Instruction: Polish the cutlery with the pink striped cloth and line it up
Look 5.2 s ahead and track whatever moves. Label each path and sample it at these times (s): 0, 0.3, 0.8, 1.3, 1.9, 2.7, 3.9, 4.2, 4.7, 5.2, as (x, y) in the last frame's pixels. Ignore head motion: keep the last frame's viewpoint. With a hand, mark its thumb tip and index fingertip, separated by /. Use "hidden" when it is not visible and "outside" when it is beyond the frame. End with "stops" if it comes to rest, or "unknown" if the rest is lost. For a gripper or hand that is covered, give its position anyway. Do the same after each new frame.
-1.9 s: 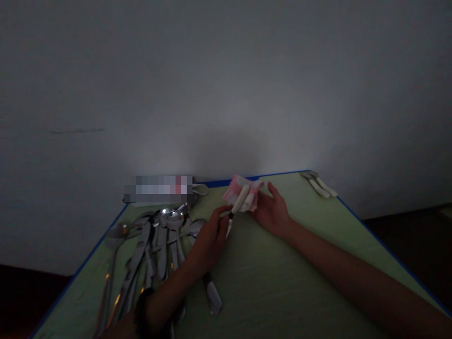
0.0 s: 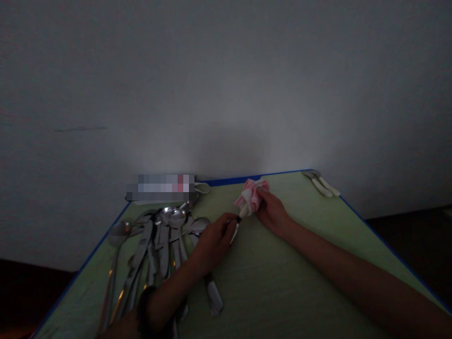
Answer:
pink striped cloth: (251, 196) (250, 196) (244, 207) (244, 210) (248, 199) (248, 200) (244, 208) (247, 202) (247, 202) (253, 196)
white-handled fork: (242, 214) (232, 202) (220, 214) (214, 216) (208, 205) (236, 202) (244, 205) (245, 211) stops
left hand: (236, 222)/(239, 223) (220, 207)/(220, 201) (229, 212)/(231, 207) (232, 216)/(232, 207) (218, 208)/(224, 203) (235, 220)/(240, 215) (243, 230)/(237, 247) (246, 229)/(239, 245) (241, 221)/(242, 233) (240, 220)/(243, 233)
right hand: (257, 188)/(255, 189) (256, 189)/(254, 189) (249, 202)/(245, 201) (248, 205)/(243, 203) (254, 194)/(254, 195) (256, 196)/(256, 194) (245, 207)/(242, 203) (250, 195)/(248, 195) (248, 204)/(249, 196) (259, 191)/(252, 191)

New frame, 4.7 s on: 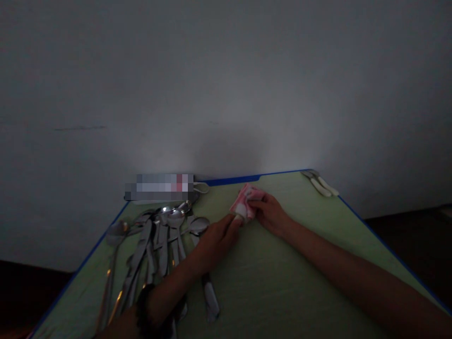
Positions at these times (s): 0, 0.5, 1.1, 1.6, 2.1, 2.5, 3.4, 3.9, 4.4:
left hand: (240, 221)/(241, 233) (239, 220)/(242, 233) (240, 222)/(240, 235) (239, 221)/(242, 233) (239, 222)/(244, 229) (239, 224)/(241, 209) (240, 240)/(246, 209) (241, 229)/(245, 209) (242, 233)/(246, 211)
right hand: (247, 204)/(249, 196) (258, 191)/(251, 191) (248, 201)/(246, 194) (255, 193)/(249, 193) (258, 189)/(254, 188) (252, 202)/(251, 197) (257, 188)/(252, 188) (253, 193)/(251, 190) (255, 201)/(247, 190)

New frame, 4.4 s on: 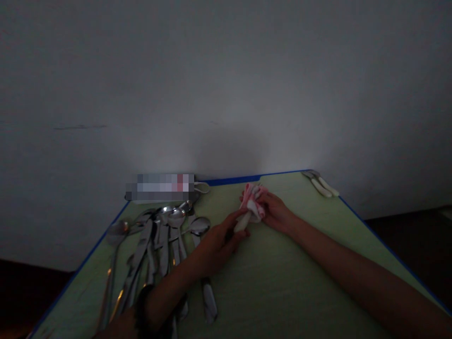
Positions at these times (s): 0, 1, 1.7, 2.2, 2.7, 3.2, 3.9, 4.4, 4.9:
pink striped cloth: (252, 202) (253, 199) (252, 202) (254, 200) (252, 207) (247, 212) (247, 205) (256, 199) (254, 200)
white-handled fork: (246, 218) (244, 215) (241, 215) (239, 208) (237, 212) (230, 211) (243, 206) (247, 215) (244, 215)
left hand: (243, 233)/(247, 211) (237, 231)/(244, 207) (237, 224)/(241, 210) (232, 219)/(235, 206) (227, 220)/(232, 220) (216, 209)/(222, 214) (240, 222)/(240, 230) (242, 233)/(237, 239) (240, 233)/(237, 241)
right hand: (255, 201)/(248, 190) (257, 189)/(250, 189) (251, 198)/(247, 191) (254, 190)/(248, 190) (251, 199)/(247, 198) (247, 205)/(243, 204) (247, 203)/(244, 203) (257, 188)/(249, 196) (255, 192)/(247, 196)

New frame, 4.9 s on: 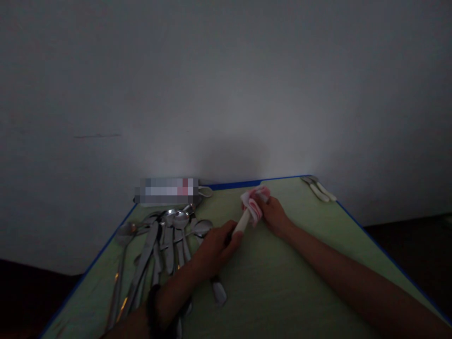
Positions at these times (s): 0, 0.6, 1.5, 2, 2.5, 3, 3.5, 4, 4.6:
pink striped cloth: (254, 203) (255, 205) (243, 220) (242, 211) (248, 209) (251, 210) (250, 218) (245, 222) (254, 219)
white-handled fork: (245, 218) (247, 223) (230, 201) (240, 209) (246, 216) (246, 222) (236, 206) (259, 203) (292, 197)
left hand: (241, 234)/(238, 242) (244, 242)/(239, 248) (233, 222)/(232, 226) (240, 227)/(243, 217) (244, 234)/(247, 229) (245, 239)/(239, 250) (237, 225)/(239, 233) (249, 241)/(242, 230) (256, 241)/(268, 225)
right hand: (255, 196)/(248, 200) (255, 196)/(247, 200) (244, 209)/(245, 202) (252, 203)/(249, 197) (254, 197)/(252, 197) (254, 199)/(256, 190) (251, 203)/(246, 198) (262, 195)/(257, 199) (301, 208)/(293, 196)

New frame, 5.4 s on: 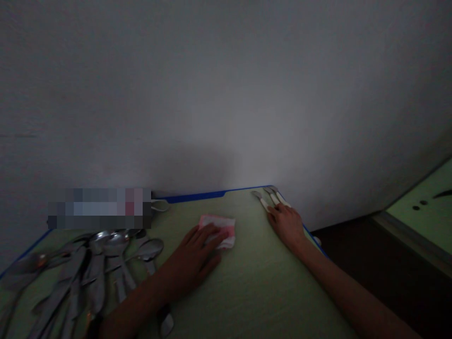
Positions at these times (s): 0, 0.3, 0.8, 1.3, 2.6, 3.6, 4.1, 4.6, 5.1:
pink striped cloth: (218, 231) (218, 230) (218, 230) (217, 231) (195, 228) (194, 231) (208, 212) (212, 210) (217, 207)
round steel spoon with thin handle: hidden hidden hidden hidden hidden (102, 273) (161, 254) (193, 251) (198, 234)
left hand: (216, 256)/(228, 235) (216, 257)/(228, 235) (216, 257)/(228, 236) (216, 257)/(228, 236) (120, 243)/(123, 228) (118, 239)/(116, 246) (163, 213)/(172, 215) (191, 248)/(186, 237) (190, 249)/(189, 251)
right hand: (270, 214)/(268, 209) (271, 214)/(268, 206) (273, 212)/(271, 205) (275, 212)/(276, 200) (205, 226)/(208, 222) (202, 227)/(204, 224) (207, 217)/(212, 214) (216, 207)/(219, 209) (223, 203)/(225, 201)

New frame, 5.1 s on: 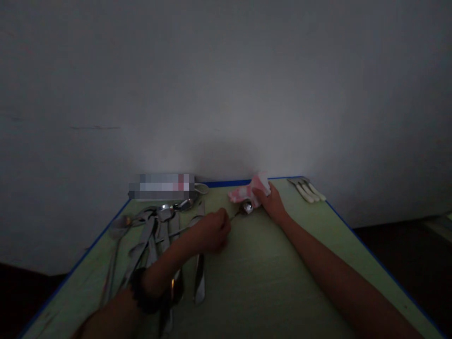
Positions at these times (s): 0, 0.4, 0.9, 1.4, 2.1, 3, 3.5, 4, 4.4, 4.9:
pink striped cloth: (251, 192) (257, 183) (249, 184) (249, 186) (248, 188) (240, 193) (237, 195) (243, 196) (250, 184) (253, 193)
round steel spoon with thin handle: (236, 214) (235, 200) (240, 200) (239, 199) (241, 207) (221, 192) (222, 196) (230, 193) (239, 201) (243, 210)
left hand: (230, 225)/(229, 228) (232, 211)/(233, 211) (236, 212)/(240, 212) (236, 213)/(239, 212) (238, 214)/(242, 221) (221, 200)/(227, 209) (226, 203)/(229, 208) (228, 205)/(232, 213) (236, 211)/(241, 217) (237, 217)/(241, 226)
right hand: (257, 189)/(258, 187) (267, 184)/(264, 179) (269, 180)/(259, 178) unknown

